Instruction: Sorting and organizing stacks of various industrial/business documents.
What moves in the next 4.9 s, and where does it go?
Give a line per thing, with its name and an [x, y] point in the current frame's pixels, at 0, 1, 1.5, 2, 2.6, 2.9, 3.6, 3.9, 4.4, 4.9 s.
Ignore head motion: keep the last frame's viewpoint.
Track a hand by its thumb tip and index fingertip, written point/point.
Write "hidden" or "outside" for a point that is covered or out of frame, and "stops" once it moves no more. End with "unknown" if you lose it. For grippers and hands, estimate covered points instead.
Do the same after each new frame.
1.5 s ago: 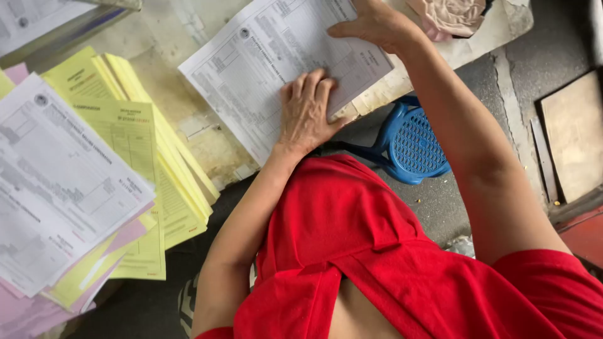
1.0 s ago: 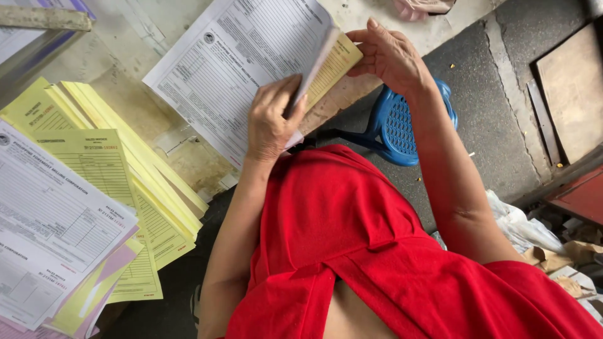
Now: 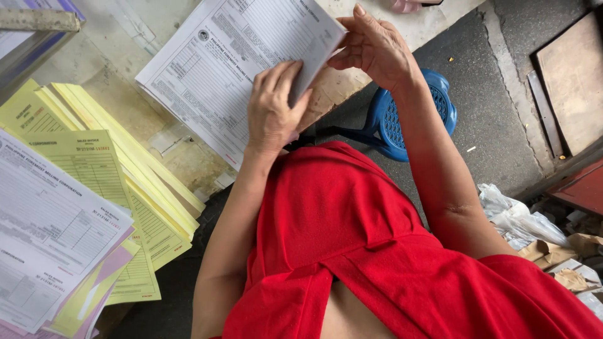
left hand: [310, 91]/[297, 66] [293, 81]/[291, 86] [299, 85]/[287, 60] [303, 83]/[289, 65] [294, 78]/[286, 82] [292, 78]/[287, 88] [294, 77]/[282, 75] [287, 75]/[282, 82] [284, 75]/[282, 86] [283, 78]/[283, 96]
right hand: [365, 9]/[331, 22] [371, 11]/[338, 23] [326, 35]/[312, 32] [303, 46]/[305, 27] [382, 10]/[340, 2] [382, 13]/[340, 6] [293, 47]/[300, 36] [302, 46]/[302, 34] [383, 10]/[336, 6] [380, 12]/[336, 9]

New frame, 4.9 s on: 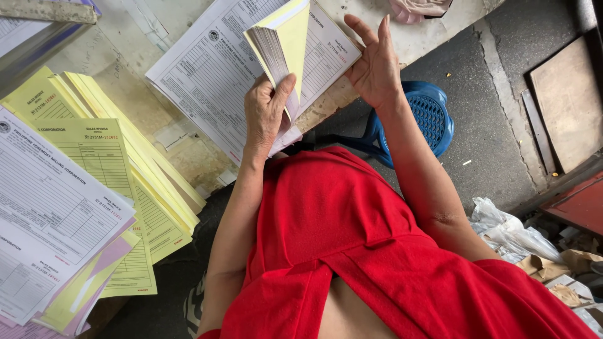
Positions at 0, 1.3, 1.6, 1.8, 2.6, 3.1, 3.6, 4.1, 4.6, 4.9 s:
thick squared stack of white, pink and yellow invoices: [245, 70] [264, 64] [261, 65] [256, 67] [291, 57] [301, 35] [298, 74] [277, 70] [284, 104] [290, 92]
left hand: [292, 81]/[291, 99] [309, 115]/[298, 95] [314, 125]/[296, 100] [302, 115]/[292, 100] [226, 85]/[193, 77] [223, 110]/[198, 91] [223, 155]/[170, 124] [205, 115]/[194, 99] [227, 87]/[202, 58] [237, 116]/[240, 87]
right hand: [389, 22]/[346, 17] [358, 19]/[343, 18] [358, 23]/[346, 20] [353, 16]/[337, 16] [349, 22]/outside [375, 20]/[381, 36] [393, 37]/[402, 18] [344, 40]/[341, 29] [342, 96]/[305, 93] [315, 83]/[308, 20]

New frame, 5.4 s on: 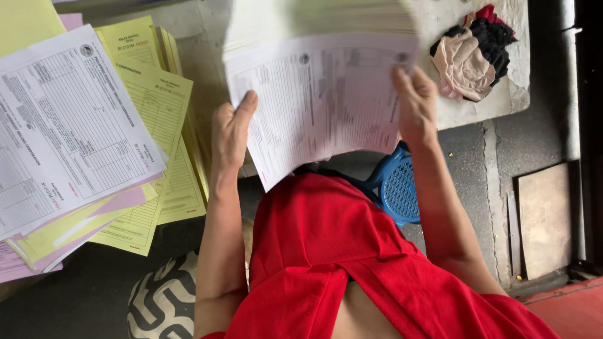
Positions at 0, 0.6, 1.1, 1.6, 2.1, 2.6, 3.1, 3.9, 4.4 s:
thick squared stack of white, pink and yellow invoices: [320, 89] [353, 85] [351, 71] [328, 79] [321, 87] [332, 101] [329, 105] [359, 54] [360, 59]
left hand: [252, 97]/[256, 125] [264, 109]/[237, 75] [274, 95]/[258, 83] [279, 134]/[285, 131] [286, 152]/[291, 154] [303, 149]/[284, 124] [298, 101]/[282, 75] [277, 116]/[259, 84] [280, 112]/[255, 80]
right hand: [399, 72]/[385, 73] [424, 102]/[464, 41] [419, 78]/[436, 60] outside [374, 104]/[356, 99] [368, 100]/[374, 80] [347, 87]/[352, 58] [400, 96]/[402, 82] [376, 95]/[381, 84]

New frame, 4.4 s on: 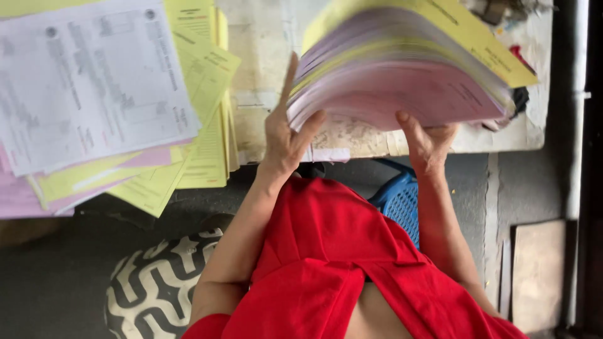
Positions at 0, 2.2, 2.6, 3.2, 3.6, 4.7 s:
thick squared stack of white, pink and yellow invoices: [400, 71] [14, 95] stops
neat batch of invoices with white front and yellow back: [94, 87] [94, 87] [274, 64] [277, 64] [274, 62] [271, 57]
left hand: [318, 102]/[303, 67] [113, 125]/[114, 114] [311, 141]/[308, 97] [314, 142]/[311, 98] [316, 140]/[315, 99] [311, 121]/[326, 97]

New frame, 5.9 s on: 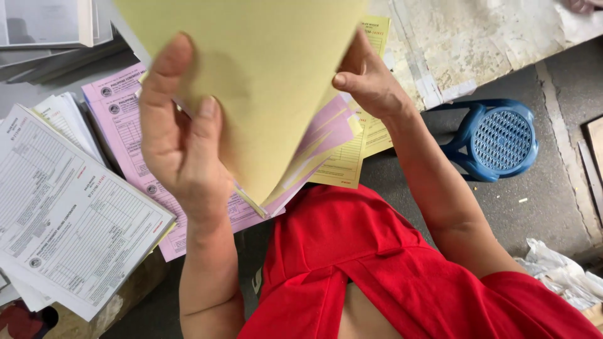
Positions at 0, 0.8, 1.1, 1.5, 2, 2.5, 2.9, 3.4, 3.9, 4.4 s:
neat batch of invoices with white front and yellow back: [250, 75] [430, 41] [424, 46] [435, 39] stops
loose pile of mixed yellow, pink and white invoices: [306, 155] [306, 155] [306, 155] [306, 155] [239, 76] [240, 74] [242, 71] [240, 67] [208, 114] [250, 101]
left hand: [216, 102]/[198, 75] outside unknown
right hand: [332, 83]/[332, 26] [457, 45]/[474, 27] [457, 45]/[505, 3] [351, 65]/[348, 39] [316, 65]/[322, 50] [312, 68]/[321, 39] [311, 61]/[314, 27] [304, 63]/[295, 44] [364, 47]/outside [330, 43]/[328, 41]

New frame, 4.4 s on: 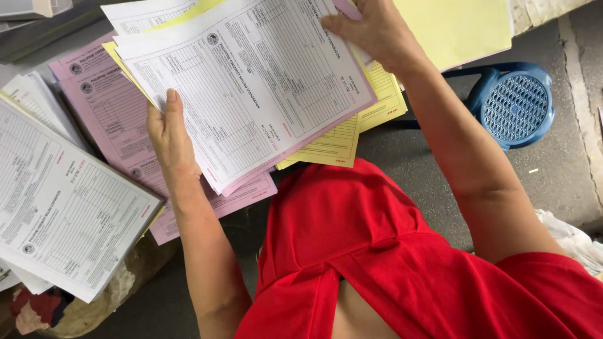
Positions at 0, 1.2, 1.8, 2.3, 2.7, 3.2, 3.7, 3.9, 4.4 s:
loose pile of mixed yellow, pink and white invoices: [247, 85] [259, 53] [245, 71] [250, 70] [251, 68] [250, 68] [249, 67] [248, 69] [246, 72]
left hand: [171, 96]/[176, 78] [174, 142]/[141, 127] [217, 112]/[170, 110] [334, 121]/[310, 95] [313, 104]/[313, 84] [310, 101]/[307, 73] [303, 103]/[304, 73] [326, 117]/[314, 80] [324, 116]/[313, 80]
right hand: [329, 20]/[328, 18] [371, 41]/outside [311, 8]/outside [355, 52]/[367, 1] [366, 40]/[375, 7] [366, 41]/[377, 5] [367, 41]/[379, 8] [360, 47]/[374, 12] [355, 50]/[368, 16]

